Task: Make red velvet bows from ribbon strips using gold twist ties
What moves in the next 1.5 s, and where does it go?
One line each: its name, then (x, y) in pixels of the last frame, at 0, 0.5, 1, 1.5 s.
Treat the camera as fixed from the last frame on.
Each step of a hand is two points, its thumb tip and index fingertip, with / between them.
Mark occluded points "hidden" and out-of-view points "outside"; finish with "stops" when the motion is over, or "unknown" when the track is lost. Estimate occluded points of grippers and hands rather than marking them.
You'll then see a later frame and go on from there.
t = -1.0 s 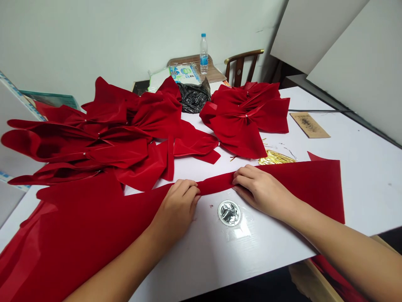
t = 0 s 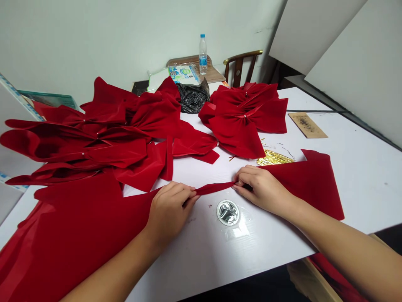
left hand: (196, 195)/(194, 197) (194, 191)/(192, 194) (218, 191)/(213, 190) (218, 187)/(214, 194)
right hand: (236, 184)/(243, 191) (234, 184)/(228, 183) (234, 184)/(233, 186) (222, 192)/(227, 190)

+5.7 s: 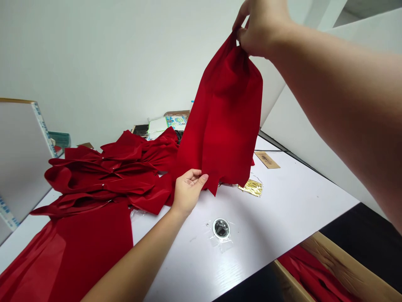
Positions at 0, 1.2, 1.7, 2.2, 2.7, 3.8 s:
long red velvet strip: (225, 117) (235, 129) (249, 127) (276, 174) (217, 232) (221, 226)
red velvet bow loop piece: hidden hidden (184, 173) (183, 173) (188, 172) (202, 177)
left hand: (210, 175)/(203, 174) (217, 178)/(209, 186) (224, 188)/(218, 193) (199, 181)/(206, 178) (193, 184)/(194, 182) (210, 166)/(212, 166)
right hand: (239, 33)/(240, 35) (261, 50)/(260, 48) (273, 42)/(270, 37) (254, 91)/(252, 90) (214, 182)/(211, 184) (218, 187)/(215, 190)

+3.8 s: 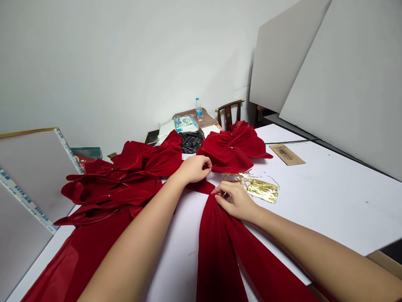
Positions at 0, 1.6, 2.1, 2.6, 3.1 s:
left hand: (209, 170)/(212, 170) (219, 182)/(220, 176) unknown
right hand: (217, 196)/(214, 198) (220, 189)/(221, 191) (220, 189)/(220, 191) (223, 187)/(223, 189) (221, 189)/(223, 191)

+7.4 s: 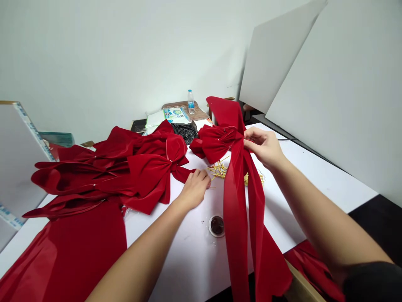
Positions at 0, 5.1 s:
long red velvet strip: (240, 206) (217, 226)
red velvet bow loop piece: (226, 119) (203, 153)
right hand: (238, 142)/(242, 140) (217, 173)/(219, 172)

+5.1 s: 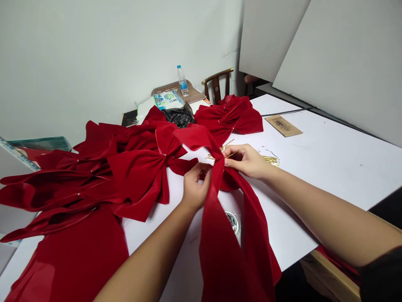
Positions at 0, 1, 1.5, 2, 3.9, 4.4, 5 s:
long red velvet strip: (226, 231) (228, 231) (230, 231) (244, 243) (234, 234) (237, 234) (252, 229)
red velvet bow loop piece: (200, 141) (202, 140) (198, 147) (194, 193) (192, 179) (193, 180) (224, 147)
right hand: (219, 165)/(222, 163) (219, 169)/(221, 164) (218, 168)/(220, 165) (216, 180)/(219, 164) (218, 168)/(216, 167) (218, 169)/(216, 169) (216, 166)/(216, 164)

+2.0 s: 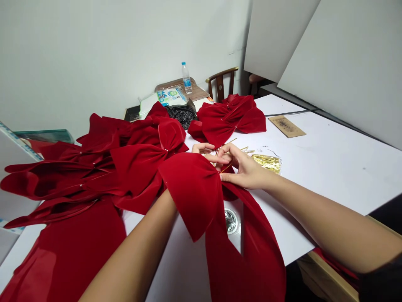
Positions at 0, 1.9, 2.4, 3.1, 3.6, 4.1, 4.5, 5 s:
long red velvet strip: (242, 239) (233, 230) (235, 231) (251, 227) (257, 224) (262, 221) (259, 221) (244, 221)
red velvet bow loop piece: (195, 189) (192, 175) (193, 176) (226, 145) (234, 139) (242, 134) (243, 137) (232, 133)
gold twist tie: (217, 161) hidden hidden hidden (215, 157) (215, 157) (216, 153) (217, 151)
right hand: (217, 177)/(220, 161) (219, 165)/(217, 164) (219, 166)/(217, 166) (217, 163)/(217, 161) unknown

